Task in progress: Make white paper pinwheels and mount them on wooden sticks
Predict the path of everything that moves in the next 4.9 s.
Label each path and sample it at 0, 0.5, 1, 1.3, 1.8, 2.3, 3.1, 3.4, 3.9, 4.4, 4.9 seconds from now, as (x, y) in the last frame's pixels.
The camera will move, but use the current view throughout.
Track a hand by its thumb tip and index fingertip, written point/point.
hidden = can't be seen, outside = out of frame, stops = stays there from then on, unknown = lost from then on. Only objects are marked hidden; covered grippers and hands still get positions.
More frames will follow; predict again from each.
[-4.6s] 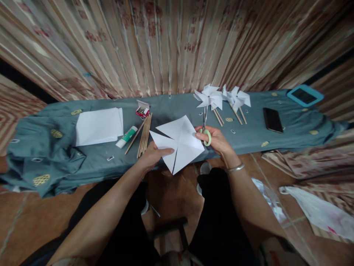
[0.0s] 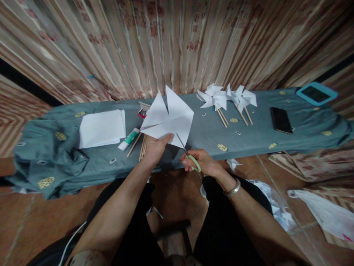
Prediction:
white paper square with diagonal slits: (170, 120) (171, 121) (174, 123) (176, 125) (176, 124) (176, 125) (163, 121) (170, 129) (182, 141) (179, 127) (160, 117)
green-handled scissors: (187, 152) (187, 152) (187, 150) (188, 151) (188, 150) (188, 150) (194, 157) (216, 133) (209, 131) (203, 125) (189, 140)
left hand: (174, 135)/(167, 125) (175, 136)/(169, 127) (179, 138)/(172, 127) (179, 139)/(174, 134) (179, 140)/(174, 133) (180, 140)/(174, 134) (168, 133)/(161, 120) (170, 141)/(165, 132) (172, 139)/(175, 140) (178, 129)/(179, 128) (161, 122)/(157, 115)
right hand: (180, 162)/(182, 163) (180, 162)/(181, 163) (180, 160)/(182, 162) (180, 159)/(182, 161) (179, 160)/(182, 161) (178, 159)/(184, 163) (190, 168)/(190, 168) (203, 140)/(205, 136) (197, 140)/(199, 136) (190, 129)/(193, 128) (179, 144)/(181, 146)

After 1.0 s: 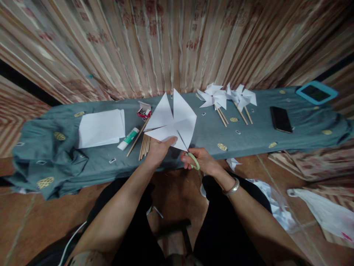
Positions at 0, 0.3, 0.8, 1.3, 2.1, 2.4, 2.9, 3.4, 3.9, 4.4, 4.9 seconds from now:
white paper square with diagonal slits: (174, 123) (176, 124) (175, 124) (176, 124) (162, 120) (169, 128) (182, 140) (178, 127) (159, 116) (159, 118) (162, 121)
green-handled scissors: (187, 150) (188, 150) (188, 150) (188, 150) (193, 156) (215, 133) (208, 130) (203, 124) (188, 140) (181, 151) (180, 151)
left hand: (178, 138)/(172, 127) (179, 139)/(174, 133) (179, 139)/(173, 132) (179, 140)/(173, 134) (167, 132)/(160, 119) (169, 140)/(165, 132) (171, 138)/(174, 139) (177, 129)/(178, 127) (160, 122)/(157, 114) (161, 123)/(159, 114) (164, 125)/(162, 115)
right hand: (179, 160)/(182, 161) (179, 159)/(182, 161) (178, 159)/(181, 161) (178, 159)/(184, 163) (189, 168)/(190, 167) (203, 140)/(205, 136) (197, 139)/(199, 135) (190, 129)/(193, 128) (179, 144)/(180, 146) (173, 156)/(176, 162) (173, 155)/(176, 161)

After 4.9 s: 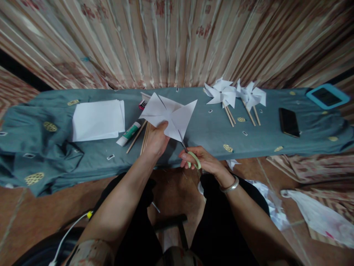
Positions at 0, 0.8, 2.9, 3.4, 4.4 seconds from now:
white paper square with diagonal slits: (168, 117) (167, 115) hidden (174, 119) (176, 121)

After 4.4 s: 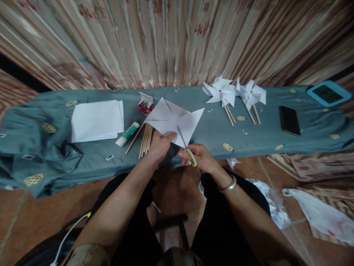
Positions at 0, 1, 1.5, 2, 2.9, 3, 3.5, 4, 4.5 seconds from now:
white paper square with diagonal slits: (175, 120) (177, 122) (176, 123) (167, 120) (179, 127) stops
green-handled scissors: (186, 147) (186, 147) (186, 146) (200, 159) (206, 150) (198, 150) (192, 152) (194, 151) (223, 132)
left hand: (179, 134)/(175, 129) (180, 135)/(176, 131) (180, 135)/(176, 129) (174, 129)/(168, 123) (189, 147)/(188, 136) (193, 150)/(193, 143) (193, 148)/(192, 147) (189, 145)/(188, 142) (182, 144)/(185, 135)
right hand: (176, 155)/(180, 158) (176, 153)/(182, 159) (176, 153)/(184, 160) (192, 169)/(195, 166) (198, 150)/(202, 143) (192, 154)/(195, 148) (187, 156)/(191, 149) (196, 157)/(196, 142) (222, 137)/(225, 134)

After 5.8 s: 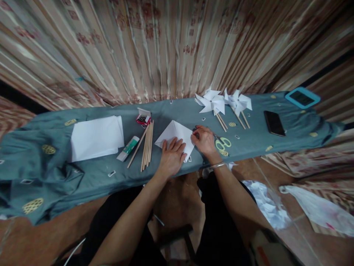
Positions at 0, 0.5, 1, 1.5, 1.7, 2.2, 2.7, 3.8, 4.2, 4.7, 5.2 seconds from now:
green and white glue stick: (131, 146) (131, 146) (131, 146) (131, 146) (131, 146) (131, 146) (125, 147) (156, 147) (177, 148) (195, 132) (187, 131)
white glue stick cap: (122, 156) (122, 156) (122, 156) (122, 156) (122, 156) (122, 156) (122, 158) (151, 162) (169, 162) (128, 151) (131, 147)
left hand: (185, 153)/(187, 145) (181, 153)/(186, 146) (181, 152)/(185, 142) (161, 151)/(165, 148) (146, 147)/(149, 147) (145, 145)/(149, 145) (152, 145)/(155, 145) (154, 155)/(157, 153) (173, 161)/(175, 162) (131, 151)/(131, 143) (135, 147)/(137, 138)
right hand: (194, 135)/(192, 134) (202, 134)/(198, 133) (190, 148)/(186, 149) (184, 149)/(180, 150) (182, 148)/(178, 150) (174, 147)/(170, 148) (157, 144)/(153, 145) (154, 155)/(152, 151) (174, 154)/(173, 156) (192, 135)/(194, 137) (188, 133)/(188, 135)

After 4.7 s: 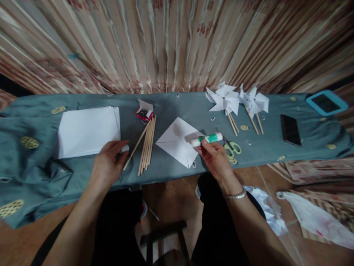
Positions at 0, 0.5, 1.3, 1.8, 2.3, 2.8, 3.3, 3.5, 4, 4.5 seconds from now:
green and white glue stick: (207, 140) (196, 135) (186, 131) (177, 134) (178, 134) (179, 135) (191, 136) (192, 133) (189, 132) (185, 131)
left hand: (127, 151)/(129, 141) (133, 147)/(135, 136) (186, 145)/(182, 138) (179, 146)/(176, 141) (180, 146)/(176, 140) (182, 146)/(178, 141) (180, 156)/(182, 149) (182, 159)/(186, 149) stops
right hand: (202, 140)/(203, 142) (197, 136)/(195, 138) (188, 142)/(189, 135) (194, 135)/(188, 138) (194, 134)/(191, 146) (195, 135)/(188, 141) (193, 143)/(197, 137) (194, 140)/(198, 136) (189, 140)/(193, 134) (187, 139)/(190, 132)

